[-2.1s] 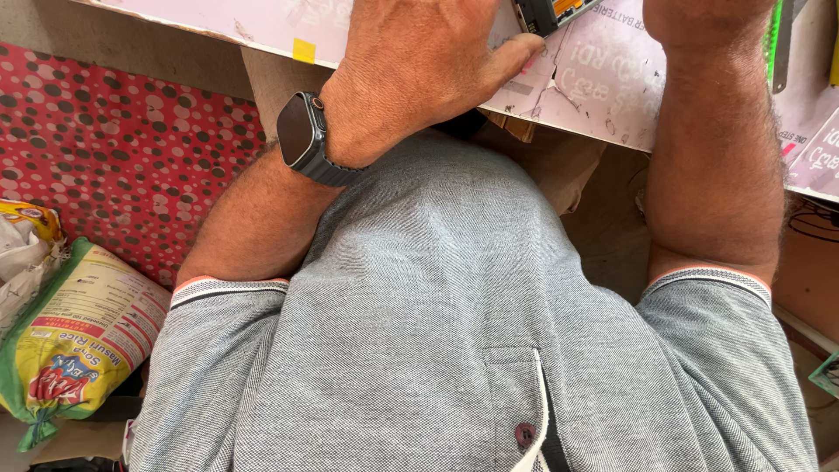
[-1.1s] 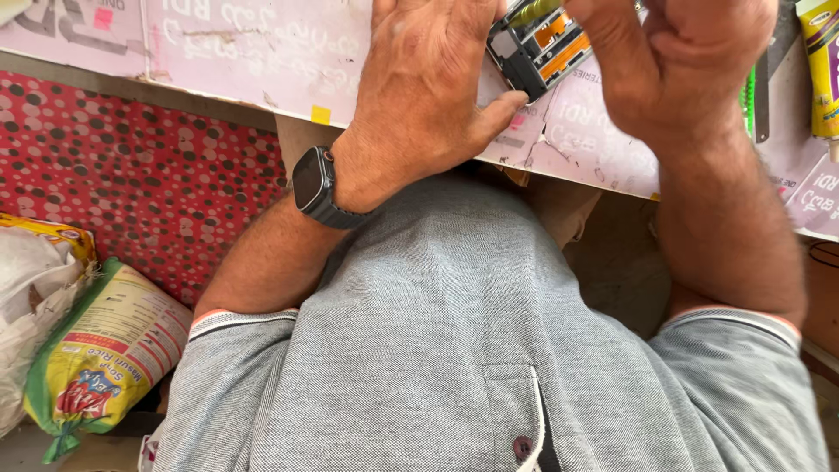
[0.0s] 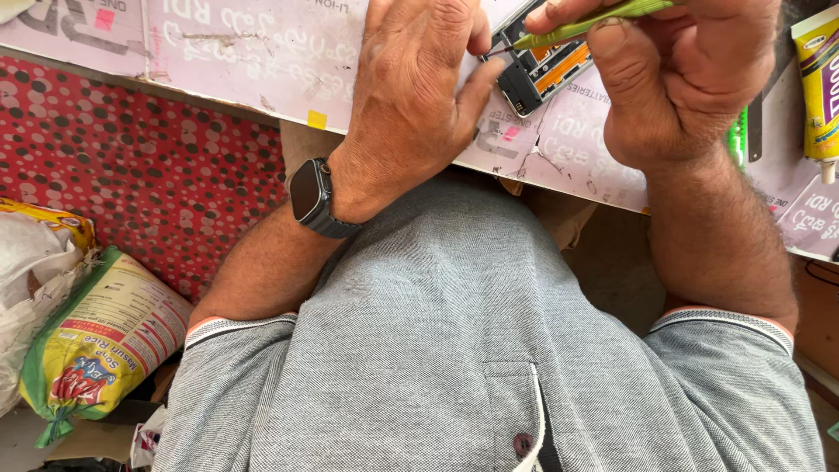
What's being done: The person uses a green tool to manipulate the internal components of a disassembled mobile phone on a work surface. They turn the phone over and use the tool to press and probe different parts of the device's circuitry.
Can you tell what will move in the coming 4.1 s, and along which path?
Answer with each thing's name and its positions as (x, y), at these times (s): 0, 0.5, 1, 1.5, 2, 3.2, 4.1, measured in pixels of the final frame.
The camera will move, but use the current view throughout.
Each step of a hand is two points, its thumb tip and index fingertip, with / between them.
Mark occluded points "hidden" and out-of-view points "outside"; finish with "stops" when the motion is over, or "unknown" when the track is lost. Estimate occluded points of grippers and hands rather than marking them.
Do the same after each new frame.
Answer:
green precision screwdriver: (590, 22) outside (601, 58) (613, 63) (596, 43) (541, 60) (538, 43)
opened phone with orange flex cables: (551, 55) (580, 35) (580, 35) (543, 54) (540, 59) (576, 32) (533, 50)
left hand: (491, 64)/(487, 6) outside (513, 107)/(472, 1) (502, 117)/(482, 5) (507, 120)/outside (512, 124)/outside (506, 115)/outside
right hand: (607, 29)/(613, 3) outside (649, 50)/outside (581, 76)/(661, 3) (556, 53)/(572, 25) (528, 64)/(552, 32) (526, 68)/(568, 15)

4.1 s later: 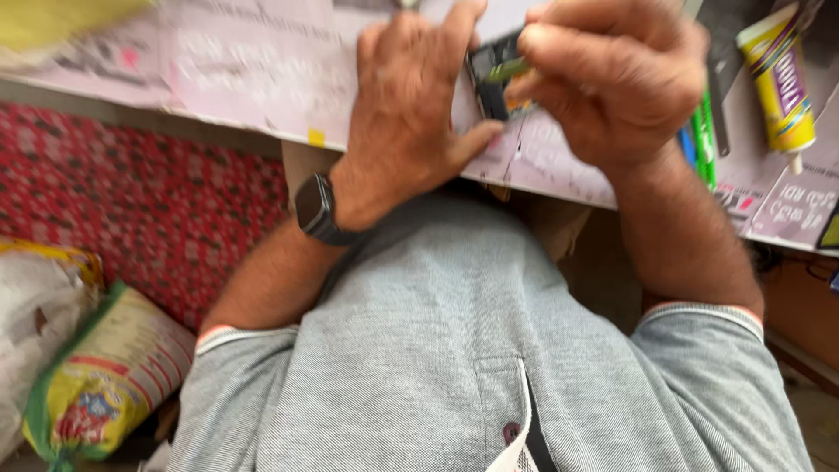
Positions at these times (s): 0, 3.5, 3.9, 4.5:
green precision screwdriver: (511, 68) (529, 75) (506, 77) (503, 75)
right hand: (503, 90)/(535, 43) (550, 99)/(562, 80) (534, 108)/(541, 87) (538, 98)/(543, 86)

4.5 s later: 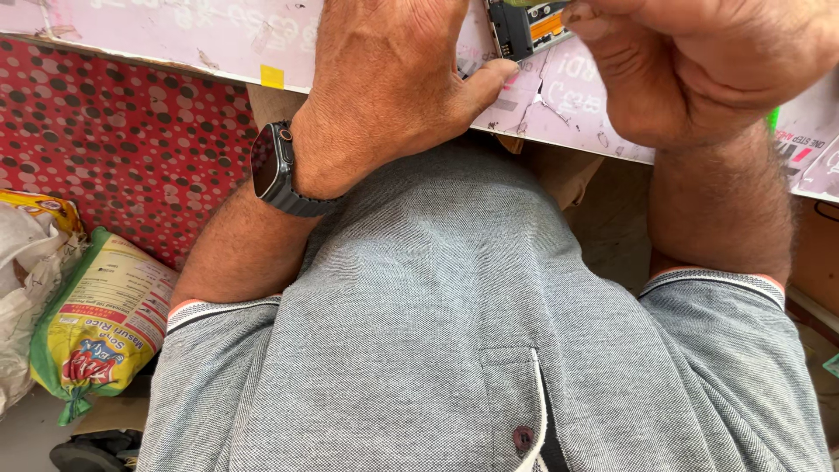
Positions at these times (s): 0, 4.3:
green precision screwdriver: (522, 3) outside
opened phone with orange flex cables: (532, 24) outside
right hand: (566, 35)/(575, 19) outside

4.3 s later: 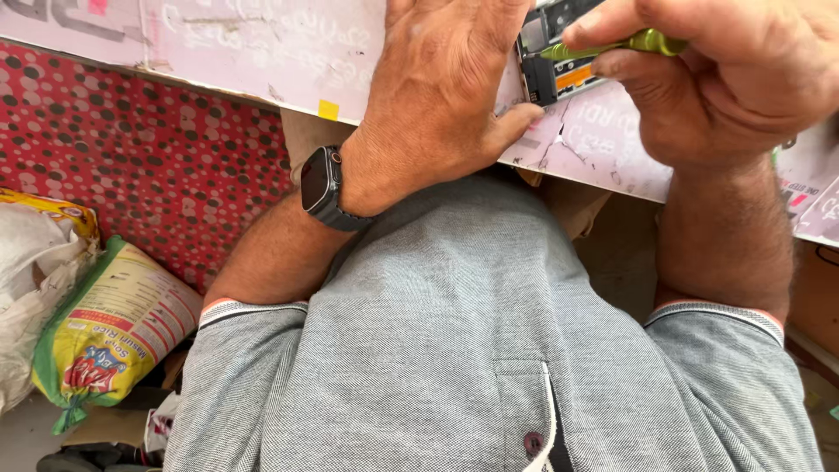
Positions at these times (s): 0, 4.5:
green precision screwdriver: (619, 45) (560, 48)
left hand: (529, 110)/outside (521, 105)/(508, 31)
right hand: (605, 38)/(613, 15) (601, 39)/(636, 28)

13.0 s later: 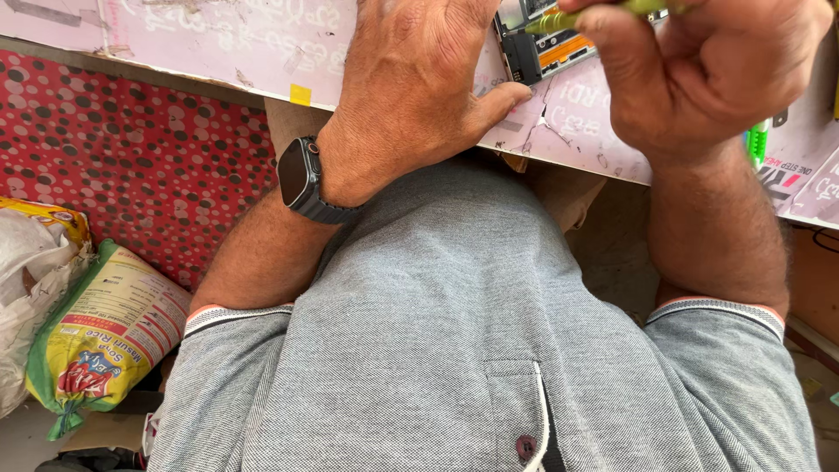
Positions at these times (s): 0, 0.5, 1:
green precision screwdriver: (583, 16) (547, 41) (553, 33)
right hand: (585, 24)/(643, 9) (567, 51)/(573, 26) (561, 51)/(580, 39)

